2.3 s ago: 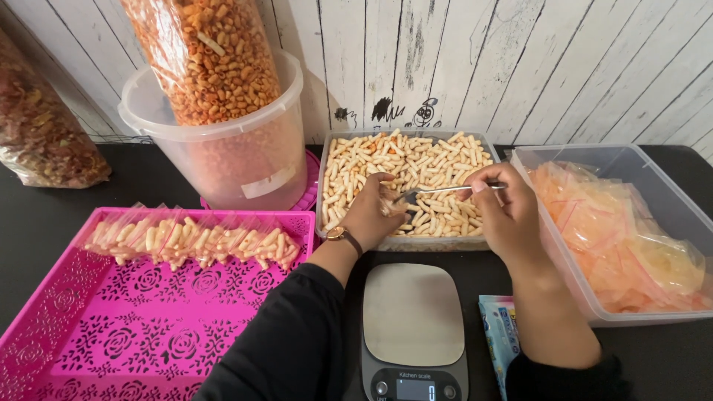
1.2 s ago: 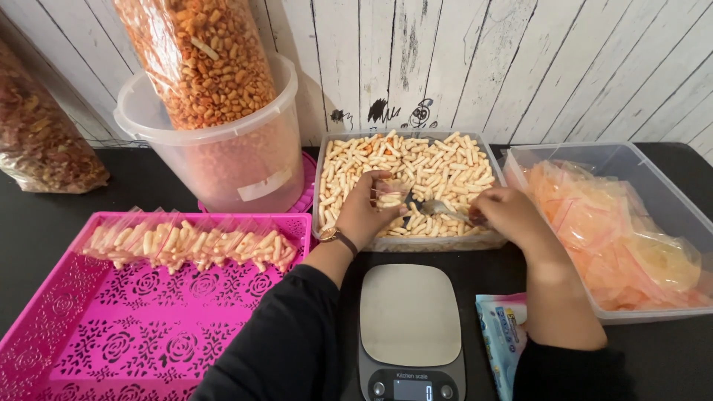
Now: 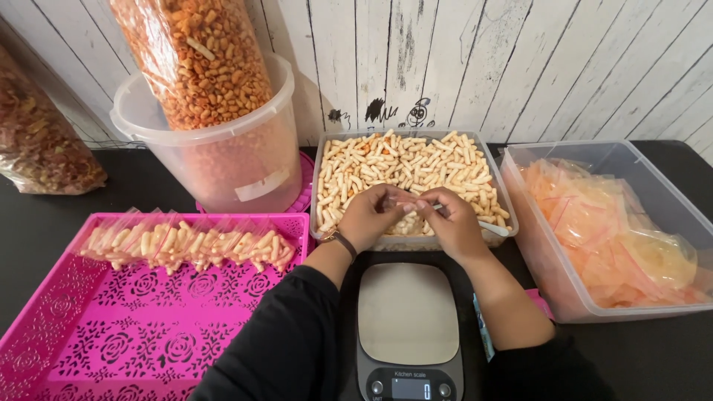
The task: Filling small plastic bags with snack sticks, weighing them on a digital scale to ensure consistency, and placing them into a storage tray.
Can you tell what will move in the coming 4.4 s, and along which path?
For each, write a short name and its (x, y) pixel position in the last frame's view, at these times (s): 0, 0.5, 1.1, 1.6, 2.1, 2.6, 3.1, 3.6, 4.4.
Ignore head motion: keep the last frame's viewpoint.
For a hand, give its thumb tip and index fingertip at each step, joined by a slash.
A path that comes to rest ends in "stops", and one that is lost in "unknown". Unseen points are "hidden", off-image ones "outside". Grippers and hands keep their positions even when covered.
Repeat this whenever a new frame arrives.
left hand: (415, 209)/(412, 198) (413, 226)/(403, 209) (422, 227)/(406, 183) (403, 199)/(403, 197) (414, 219)/(400, 200) (414, 226)/(402, 199) (417, 230)/(412, 190) (401, 200)/(400, 197) (413, 222)/(413, 204)
right hand: (417, 202)/(417, 201) (422, 197)/(420, 196) (429, 191)/(431, 188) (412, 204)/(414, 194) (417, 213)/(417, 191) (417, 208)/(415, 193) (423, 199)/(425, 194) (416, 207)/(421, 196) (426, 202)/(432, 180)

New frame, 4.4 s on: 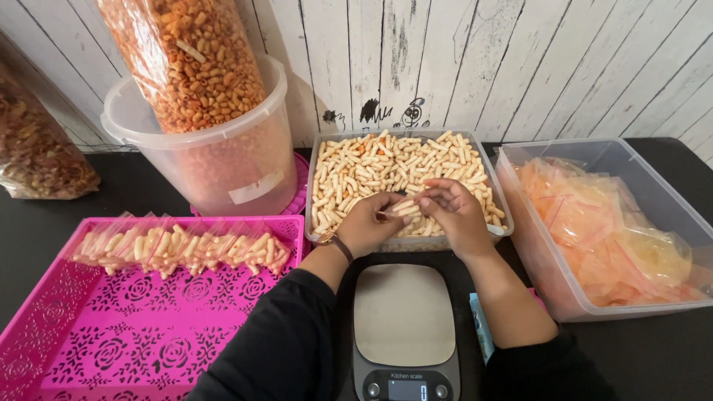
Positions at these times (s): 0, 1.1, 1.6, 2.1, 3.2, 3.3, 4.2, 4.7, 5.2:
small clear zip bag of snack sticks: (407, 209) (404, 210) (401, 216) (406, 218) (406, 214) (405, 215) (409, 266) (410, 307) (400, 313)
left hand: (408, 222)/(408, 204) (408, 218)/(410, 194) (409, 225)/(401, 207) (404, 222)/(403, 207) (401, 203)/(401, 200) (399, 205)/(399, 201) (397, 237)/(399, 231) (387, 278)/(397, 273) (360, 273)/(367, 262)
right hand: (420, 203)/(426, 180) (421, 200)/(423, 195) (410, 210)/(413, 204) (406, 212)/(409, 206) (414, 203)/(412, 195) (411, 204)/(409, 195) (425, 237)/(423, 227) (428, 280)/(424, 270) (457, 273)/(453, 258)

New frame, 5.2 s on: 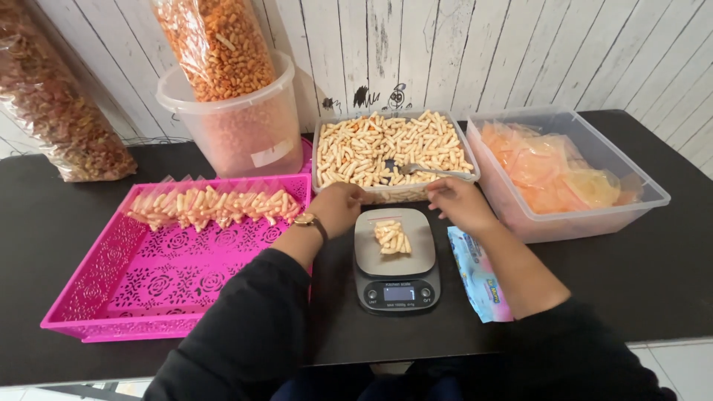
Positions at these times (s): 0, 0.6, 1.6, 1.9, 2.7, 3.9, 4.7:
small clear zip bag of snack sticks: (391, 237) (391, 237) (336, 195) (217, 210) (128, 236) (138, 237) (138, 237)
left hand: (357, 205)/(362, 199) (363, 217)/(364, 206) (322, 186)/(322, 180) (198, 199)/(196, 197) (115, 235)/(112, 239) (275, 157)/(272, 153) (510, 166)/(515, 159)
right hand: (432, 198)/(429, 190) (440, 193)/(433, 191) (340, 180)/(338, 175) (222, 188)/(219, 182) (117, 251)/(112, 247) (346, 162)/(342, 154) (545, 169)/(539, 161)

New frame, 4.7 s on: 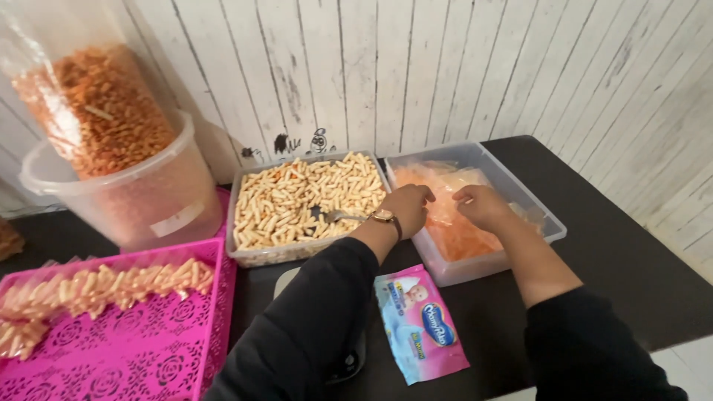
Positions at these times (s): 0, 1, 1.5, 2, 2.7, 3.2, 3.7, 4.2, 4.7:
small clear zip bag of snack sticks: hidden hidden (428, 179) (316, 200) (291, 204) (287, 204) (289, 202) (294, 219) (289, 216)
left hand: (425, 209)/(429, 201) (440, 198)/(437, 198) (399, 175)/(394, 169) (310, 202)/(301, 200) (285, 204)/(285, 188) (271, 213)/(273, 183) (294, 221)/(277, 175) (302, 237)/(302, 201) (299, 232)/(292, 201)
right hand: (460, 205)/(456, 197) (463, 216)/(458, 195) (467, 190)/(463, 175) (330, 205)/(320, 193) (305, 209)/(301, 192) (307, 212)/(302, 187) (305, 213)/(304, 196) (302, 222)/(301, 209) (355, 221)/(359, 208)

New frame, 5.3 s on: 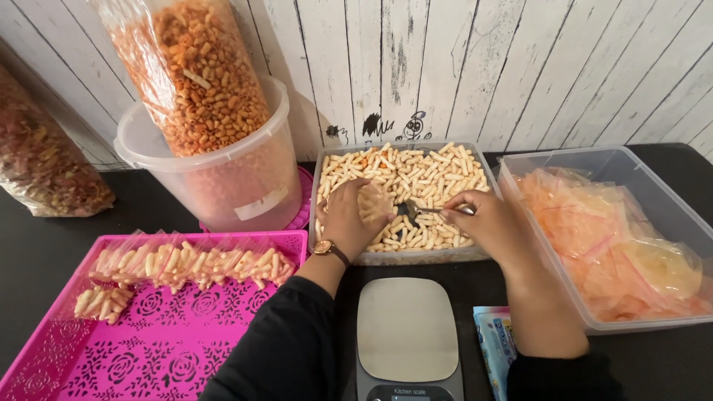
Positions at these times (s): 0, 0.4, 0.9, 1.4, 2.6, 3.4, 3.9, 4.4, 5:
metal spoon: (435, 211) (432, 202) (423, 220) (424, 219) (441, 177) (421, 225) (425, 218) (447, 195) (405, 192)
small clear zip bag of snack sticks: (374, 204) (371, 202) (369, 202) (368, 199) (356, 194) (364, 197) (356, 194) (374, 201) (375, 203)
left hand: (390, 220)/(368, 184) (388, 219)/(363, 183) (385, 216)/(361, 185) (384, 209)/(357, 179) (378, 193)/(347, 175) (385, 199)/(353, 178) (378, 194)/(345, 172) (396, 212)/(364, 186) (394, 212)/(365, 190)
right hand: (449, 219)/(447, 209) (445, 200)/(447, 197) (441, 206)/(433, 213) (449, 204)/(439, 209) (477, 175)/(464, 178) (438, 207)/(428, 217) (454, 201)/(443, 206) (492, 183)/(479, 188) (440, 196)/(434, 193)

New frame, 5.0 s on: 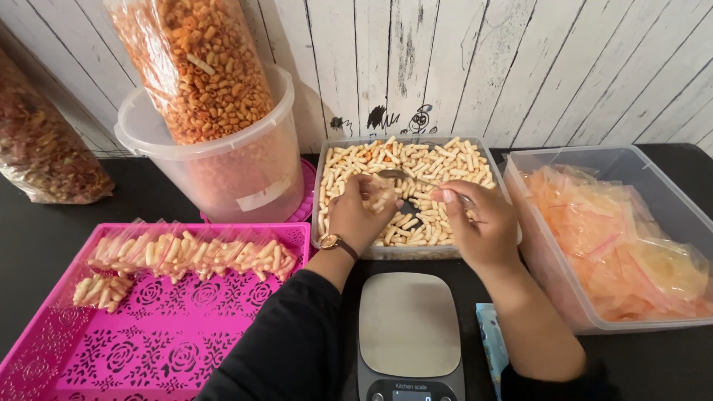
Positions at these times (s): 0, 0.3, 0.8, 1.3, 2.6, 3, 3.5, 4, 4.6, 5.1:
metal spoon: (423, 183) (429, 197) (436, 192) (430, 198) (433, 213) (460, 194) (428, 195) stops
small clear zip bag of snack sticks: (380, 196) (383, 199) (360, 187) (366, 187) (369, 189) (380, 195) (395, 209) stops
left hand: (399, 206)/(369, 183) (405, 208)/(383, 179) (371, 185)/(336, 163) (385, 192)/(352, 165) (383, 190)/(352, 163) (396, 208)/(369, 175) (406, 223)/(390, 190) (414, 215)/(394, 175) (416, 234)/(392, 177) (415, 224)/(387, 176)
right hand: (448, 190)/(442, 187) (454, 200)/(448, 197) (474, 180)/(462, 187) (450, 191)/(445, 192) (458, 197)/(448, 202) (502, 179)/(489, 185) (448, 189)/(442, 191) (449, 203)/(441, 199) (454, 196)/(444, 194) (450, 195)/(441, 193)

